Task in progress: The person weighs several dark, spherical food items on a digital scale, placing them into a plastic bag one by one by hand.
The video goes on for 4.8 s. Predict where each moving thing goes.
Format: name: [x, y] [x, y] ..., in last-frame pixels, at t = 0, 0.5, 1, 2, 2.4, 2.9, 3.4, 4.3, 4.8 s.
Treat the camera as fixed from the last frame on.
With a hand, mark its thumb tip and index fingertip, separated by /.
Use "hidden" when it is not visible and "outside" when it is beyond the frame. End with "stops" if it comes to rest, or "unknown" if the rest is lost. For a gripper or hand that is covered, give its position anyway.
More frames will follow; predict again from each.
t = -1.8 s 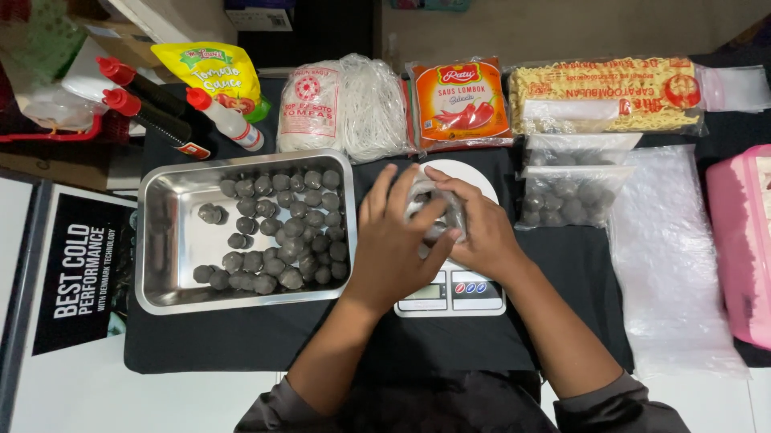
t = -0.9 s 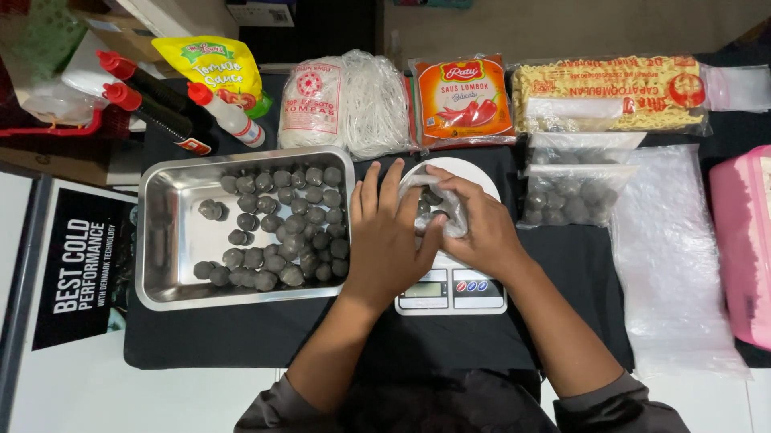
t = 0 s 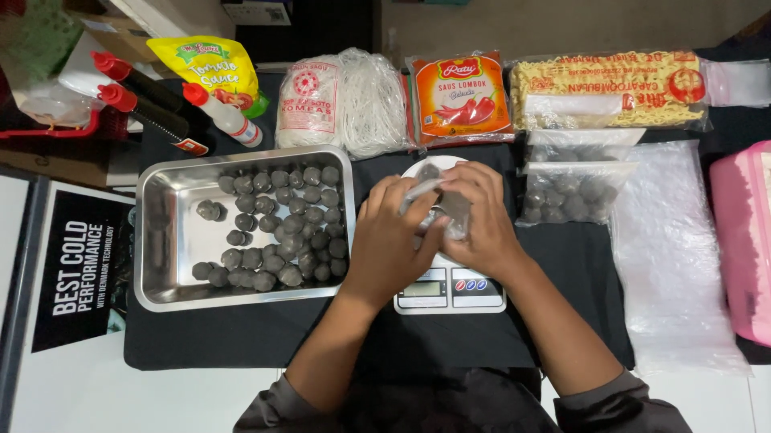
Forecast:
dark round meatball: [293, 224] [293, 224] [293, 224] [293, 224] [293, 224] [293, 224] [292, 225] [437, 210] [440, 210]
left hand: [444, 219]/[439, 191] [458, 236]/[447, 224] [427, 212]/[422, 178] [440, 226]/[447, 211] [453, 237]/[454, 230] [315, 197]/[316, 186] [311, 222]/[286, 219] [442, 233]/[446, 208] [436, 221]/[441, 203]
right hand: [434, 212]/[441, 184] [429, 219]/[456, 182] [421, 226]/[465, 183] [421, 229]/[452, 177] stops

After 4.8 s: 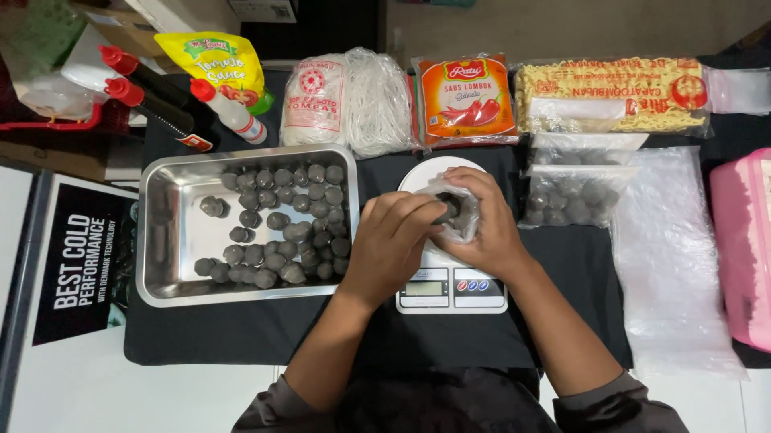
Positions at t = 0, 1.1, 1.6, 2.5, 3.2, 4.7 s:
left hand: [441, 221]/[447, 203] [440, 227]/[445, 220] [441, 233]/[413, 202] [466, 241]/[447, 220] [454, 232]/[442, 200] [453, 232]/[446, 215]
right hand: [426, 226]/[452, 181] [431, 222]/[450, 183] [432, 225]/[485, 208] [423, 226]/[450, 180] [423, 224]/[456, 173] [429, 225]/[465, 181]

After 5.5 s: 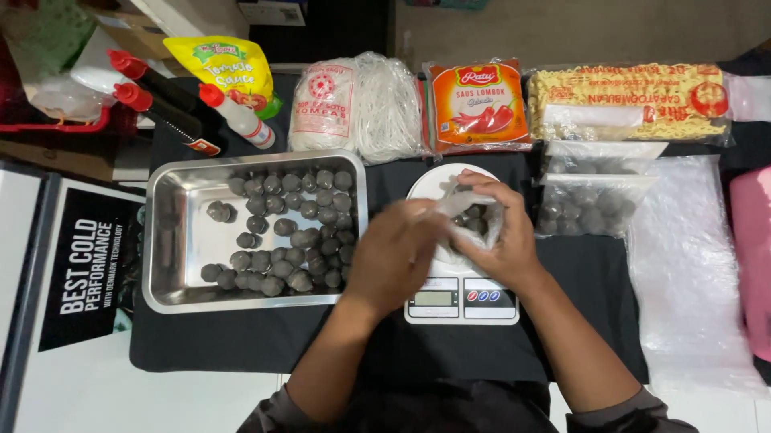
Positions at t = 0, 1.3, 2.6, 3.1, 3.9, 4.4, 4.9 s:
dark round meatball: [343, 223] [455, 217] hidden hidden hidden hidden hidden
left hand: [443, 232]/[449, 224] [451, 231]/[453, 225] [451, 242]/[447, 229] [468, 256]/[461, 249] [439, 233]/[458, 224] [436, 232]/[455, 230] [298, 253]/[305, 231]
right hand: [441, 229]/[476, 187] [432, 238]/[456, 195] [429, 242]/[466, 199] [429, 242]/[469, 196] [442, 244]/[485, 189] [436, 244]/[466, 187] [438, 236]/[466, 188]

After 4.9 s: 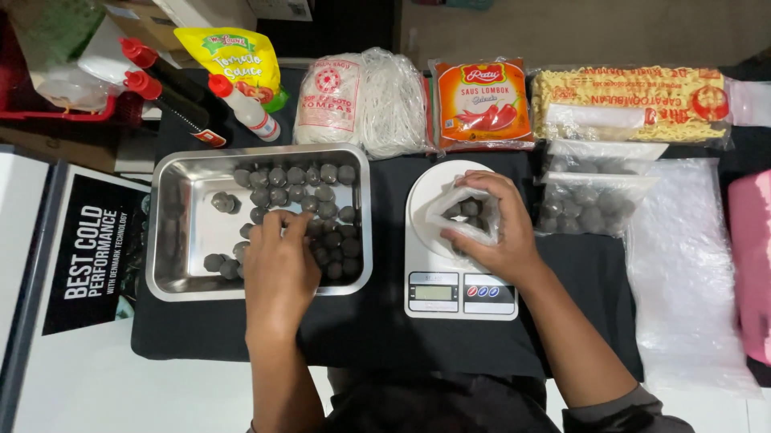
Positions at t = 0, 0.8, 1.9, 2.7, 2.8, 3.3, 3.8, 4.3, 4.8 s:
dark round meatball: [312, 227] [475, 218] hidden hidden hidden hidden hidden hidden hidden
left hand: [301, 244]/[308, 222] [473, 230]/[472, 205] [462, 232]/[467, 219] [484, 247]/[479, 233] [481, 243]/[473, 238] [479, 245]/[480, 216] [475, 238]/[475, 198] [467, 235]/[480, 210] [320, 239]/[310, 234]
right hand: [440, 230]/[469, 183] [441, 232]/[473, 185] [442, 231]/[479, 187] [450, 245]/[484, 190] [439, 236]/[488, 189] [444, 239]/[488, 191] [440, 236]/[481, 184] [443, 232]/[482, 182] [442, 229]/[483, 181]

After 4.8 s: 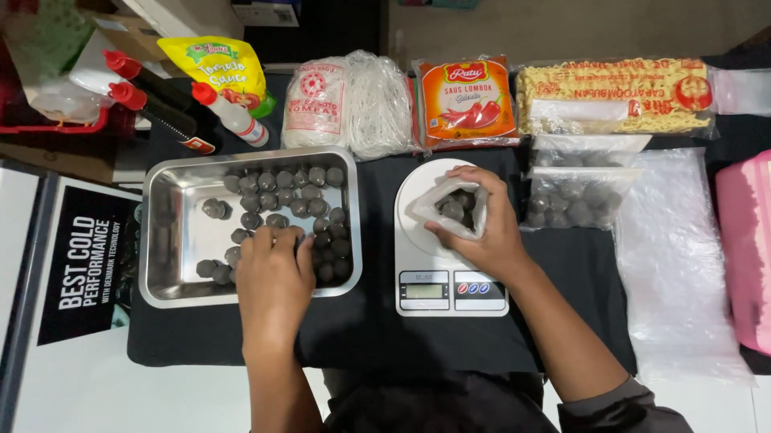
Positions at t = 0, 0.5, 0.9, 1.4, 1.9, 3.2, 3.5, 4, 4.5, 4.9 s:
dark round meatball: [307, 250] [306, 252] [386, 223] [467, 219] hidden hidden hidden hidden hidden hidden
left hand: [308, 241]/[299, 236] [311, 257]/[302, 250] [395, 235]/[392, 207] [461, 226]/[464, 209] [466, 236]/[465, 221] [429, 216]/[446, 206] [424, 215]/[445, 197] [419, 211]/[432, 188] [347, 219]/[360, 207] [328, 245]/[332, 228]

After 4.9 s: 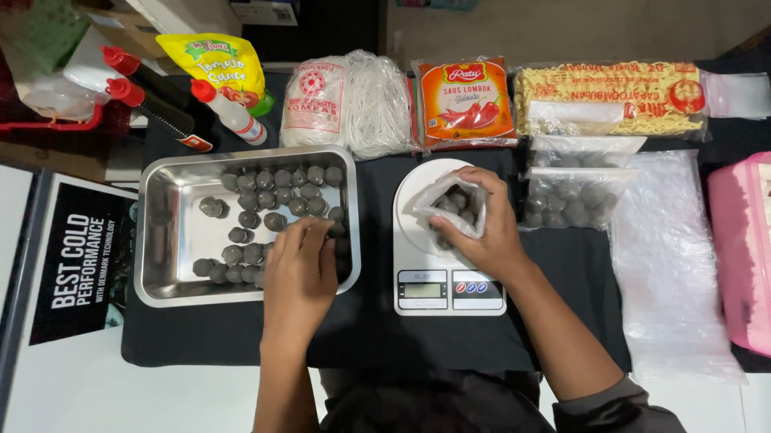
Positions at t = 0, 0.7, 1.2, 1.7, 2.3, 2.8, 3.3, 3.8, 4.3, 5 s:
clear plastic bag of dark balls: [453, 207] [454, 211] [461, 210] [471, 213] [456, 203] [465, 206] [455, 215] [459, 212] [457, 207] [452, 210]
dark round meatball: hidden [325, 236] [448, 210] hidden hidden hidden hidden hidden hidden hidden
left hand: [328, 243]/[332, 226] [326, 247]/[332, 233] [444, 225]/[454, 218] [420, 205]/[405, 164] [440, 227]/[423, 184] [446, 218]/[434, 180] [441, 230]/[434, 185] [438, 215]/[436, 195] [429, 212]/[431, 188] [426, 212]/[428, 189]
right hand: [435, 219]/[468, 177] [428, 226]/[470, 184] [430, 223]/[467, 184] [459, 221]/[489, 179] [453, 261]/[474, 165] [456, 245]/[483, 168] [463, 241]/[479, 165] [473, 220]/[488, 172] [483, 216]/[497, 166] [456, 233]/[483, 167]

